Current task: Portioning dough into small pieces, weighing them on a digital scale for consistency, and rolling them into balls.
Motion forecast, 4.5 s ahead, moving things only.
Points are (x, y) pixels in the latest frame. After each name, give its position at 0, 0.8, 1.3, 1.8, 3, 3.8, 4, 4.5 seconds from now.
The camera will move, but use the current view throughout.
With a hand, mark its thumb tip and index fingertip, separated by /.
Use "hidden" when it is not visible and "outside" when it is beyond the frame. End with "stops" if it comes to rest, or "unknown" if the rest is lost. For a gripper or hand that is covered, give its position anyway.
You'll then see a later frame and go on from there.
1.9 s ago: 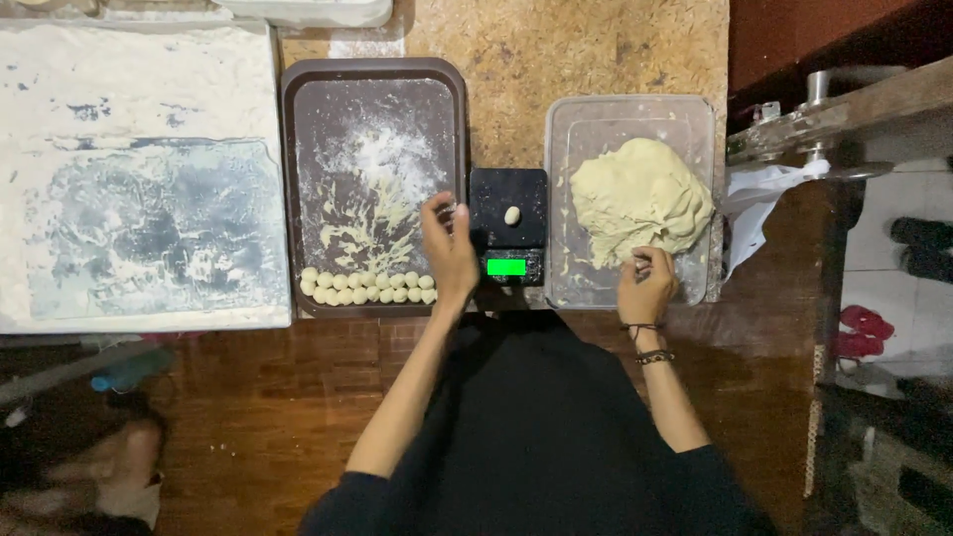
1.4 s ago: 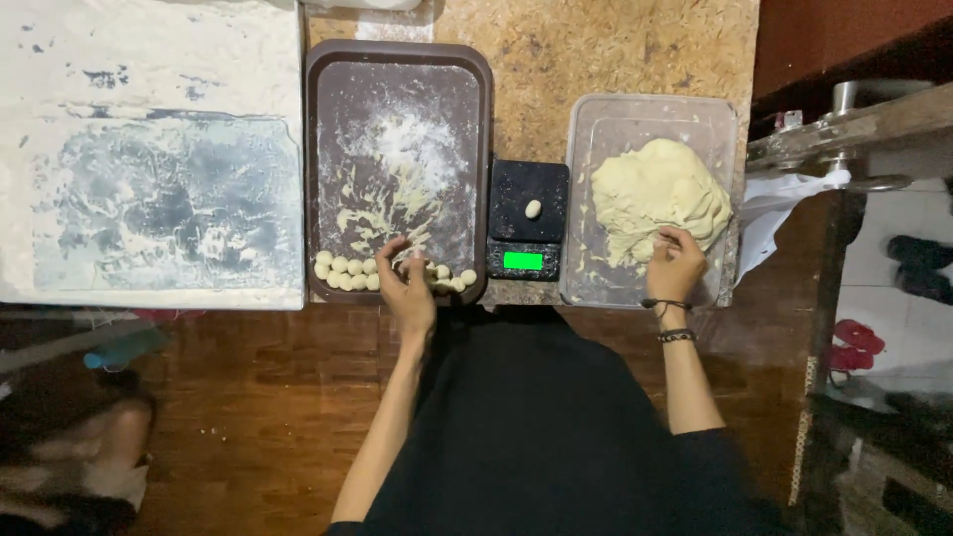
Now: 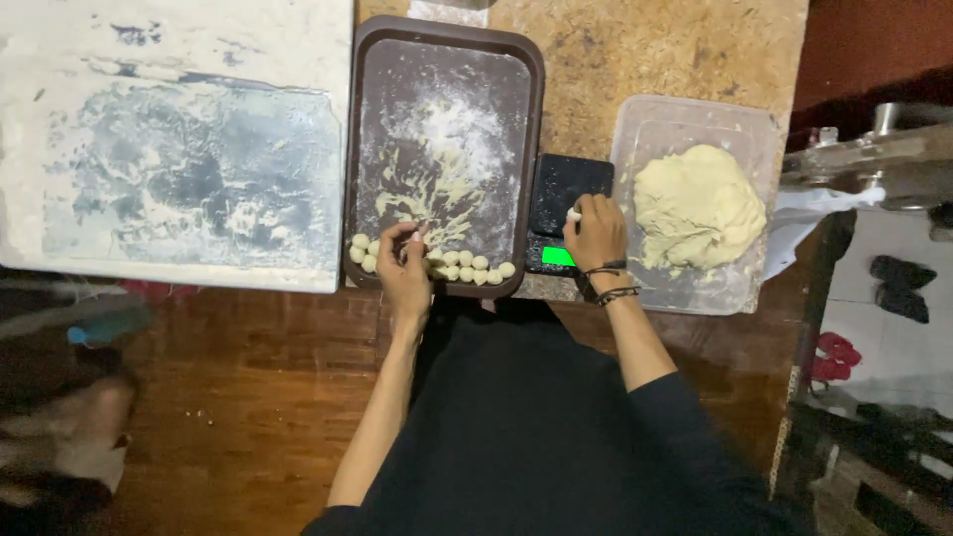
small dough ball: (573, 216) (506, 271) (524, 272) hidden hidden hidden hidden hidden
small dough portion: hidden hidden hidden (759, 220) (593, 199) (589, 197) (593, 197) hidden
left hand: (416, 232)/(414, 227) (487, 275)/(490, 256) (519, 269)/(513, 239) (552, 274)/(546, 243) (599, 201)/(595, 193) (591, 203)/(589, 199) (595, 203)/(593, 197) (661, 209)/(656, 191)
right hand: (570, 221)/(577, 211) (505, 273)/(503, 241) (697, 240)/(726, 217) (753, 228)/(760, 219) (688, 224)/(702, 199) (728, 227)/(732, 220) (741, 227)/(740, 221) (697, 231)/(717, 185)

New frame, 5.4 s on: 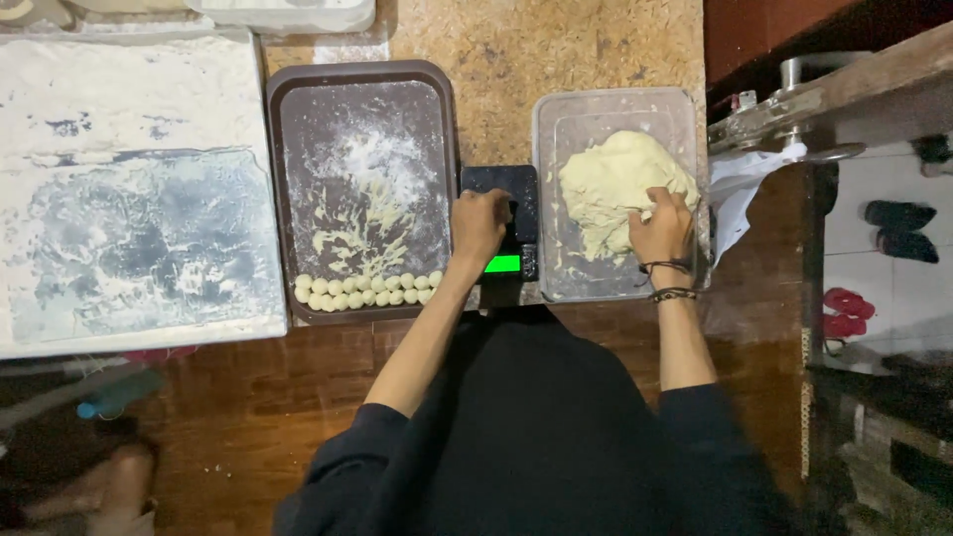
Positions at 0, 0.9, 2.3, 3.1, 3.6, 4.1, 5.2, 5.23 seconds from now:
left hand: (502, 219)/(508, 199) (538, 210)/(531, 194) (490, 183)/(489, 182) (514, 209)/(509, 198) (501, 212)/(506, 205) (499, 199)/(500, 199) (507, 207)/(514, 201) (507, 207)/(514, 200)
right hand: (636, 216)/(647, 195) (568, 220)/(566, 185) (648, 210)/(645, 200) (554, 218)/(556, 190) (619, 214)/(638, 192) (646, 209)/(644, 204) (561, 230)/(561, 210) (563, 230)/(564, 212)

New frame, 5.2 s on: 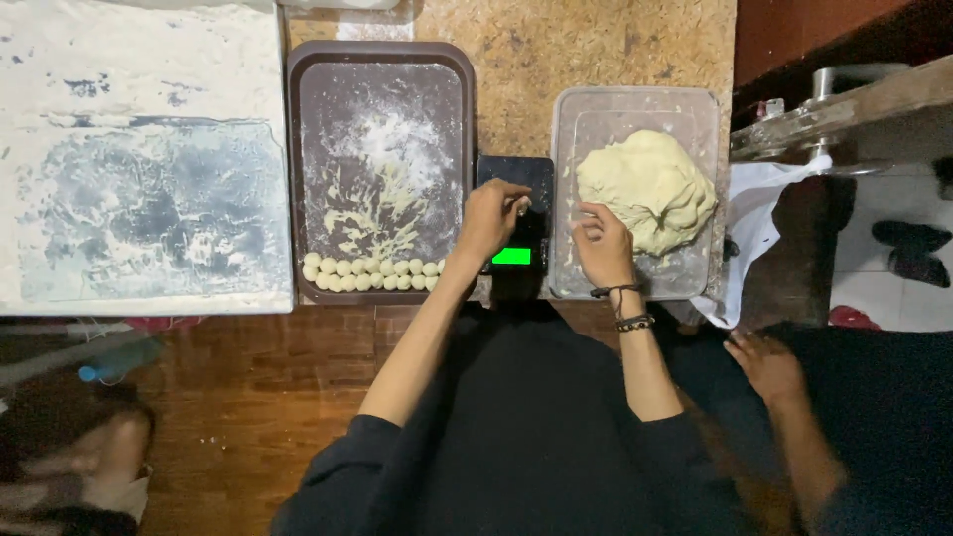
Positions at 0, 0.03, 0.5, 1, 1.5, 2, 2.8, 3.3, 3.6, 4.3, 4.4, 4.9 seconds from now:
left hand: (526, 199)/(534, 193) (526, 199)/(533, 192) (524, 210)/(522, 192) (476, 191)/(476, 185) (497, 199)/(497, 184) (526, 201)/(524, 187) (524, 186)/(522, 177) (569, 211)/(566, 173) (561, 209)/(557, 183) (512, 192)/(522, 183) (516, 198)/(522, 184) (523, 199)/(526, 191)
right hand: (578, 225)/(580, 206) (581, 226)/(583, 208) (547, 208)/(541, 201) (524, 208)/(525, 202) (532, 198)/(526, 172) (535, 199)/(528, 191) (653, 191)/(655, 180) (573, 199)/(565, 195) (568, 203)/(564, 199) (629, 204)/(623, 191) (641, 204)/(644, 191) (630, 216)/(643, 197)

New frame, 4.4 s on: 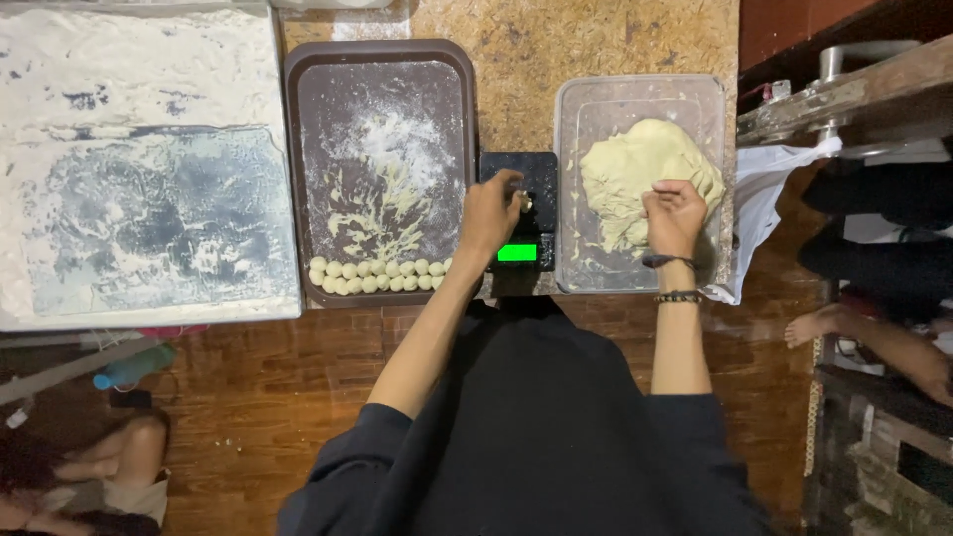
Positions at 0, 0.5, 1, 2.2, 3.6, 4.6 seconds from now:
small dough portion: (526, 201) (529, 201) (522, 204) (465, 258) hidden hidden
left hand: (521, 196)/(526, 182) (528, 197)/(531, 189) (435, 186)/(443, 185) (416, 210)/(488, 212) (434, 226)/(513, 180) (392, 230)/(449, 189)
right hand: (648, 198)/(651, 185) (637, 210)/(650, 190) (530, 195)/(525, 177) (500, 242)/(506, 227) (441, 317)/(442, 228) (448, 320)/(435, 255)

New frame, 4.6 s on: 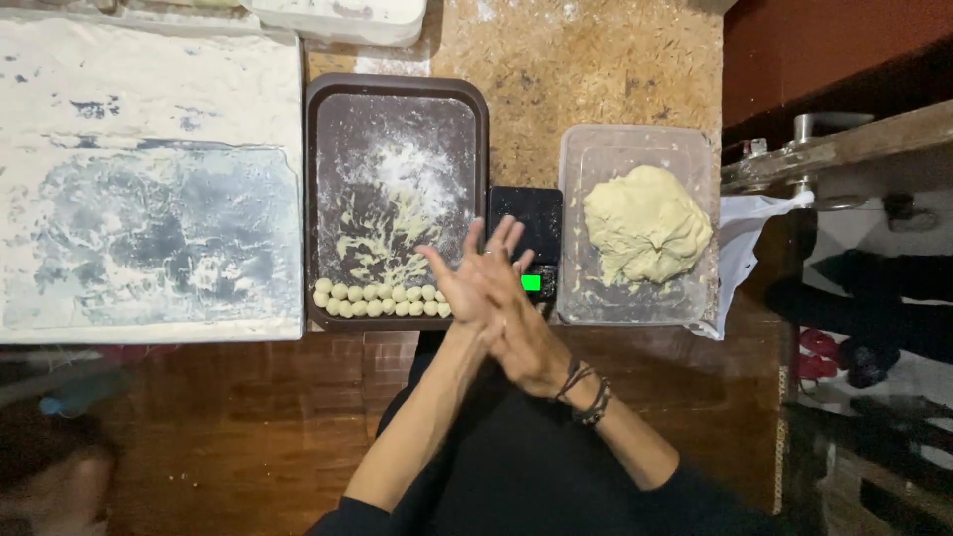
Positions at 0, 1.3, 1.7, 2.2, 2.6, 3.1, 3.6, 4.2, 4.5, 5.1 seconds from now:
small dough portion: hidden (520, 233) (515, 239) (461, 287) (472, 286) stops
small dough piece: hidden hidden hidden hidden hidden hidden (688, 230) (562, 258) (543, 255) hidden
left hand: (423, 253)/(481, 217) (387, 268)/(390, 262) (423, 281)/(418, 268) (444, 306)/(442, 287) (454, 295)/(455, 280) (430, 250)/(434, 246) (377, 253)/(390, 247) (581, 265)/(574, 241) (558, 255)/(557, 248) (539, 233)/(550, 206)
right hand: (485, 341)/(472, 279) (551, 247)/(555, 238) (512, 243)/(516, 233) (465, 292)/(463, 282) (490, 288)/(480, 254) (632, 249)/(651, 226) (685, 232)/(683, 226) (587, 270)/(588, 222) (572, 259)/(578, 221) (641, 248)/(660, 226)

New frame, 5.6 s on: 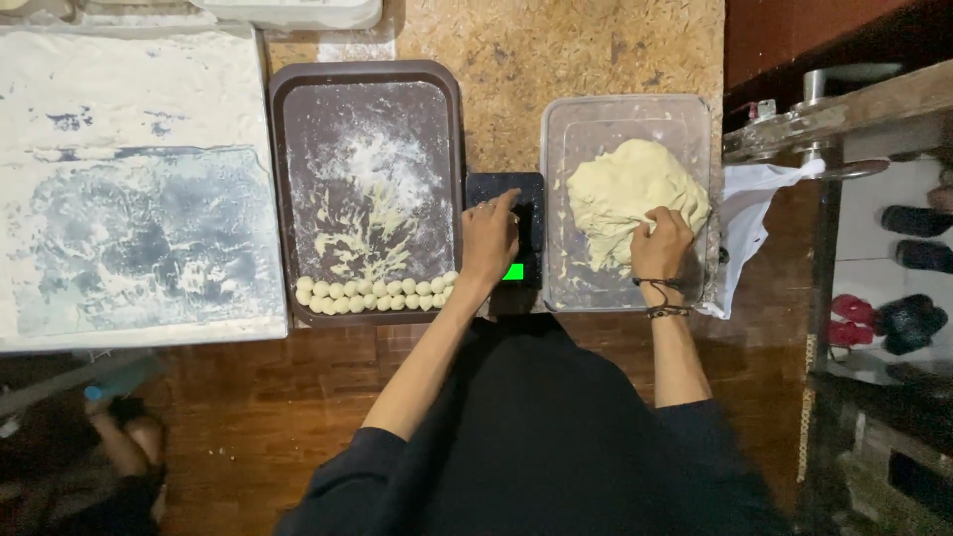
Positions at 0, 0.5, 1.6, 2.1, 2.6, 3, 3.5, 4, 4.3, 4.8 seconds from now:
left hand: (512, 232)/(518, 193) (493, 208)/(492, 190) (502, 221)/(506, 212) (514, 207)/(507, 205) (521, 223)/(522, 215) (497, 214)/(499, 203) (505, 204)/(505, 199) (543, 235)/(539, 198) (524, 225)/(525, 218) (520, 217)/(516, 205)
right hand: (650, 224)/(649, 218) (658, 230)/(665, 209) (632, 231)/(641, 220) (655, 227)/(653, 217) (549, 238)/(550, 194) (619, 230)/(637, 208) (648, 229)/(645, 225) (552, 234)/(546, 213) (545, 233)/(537, 208) (556, 227)/(546, 208)

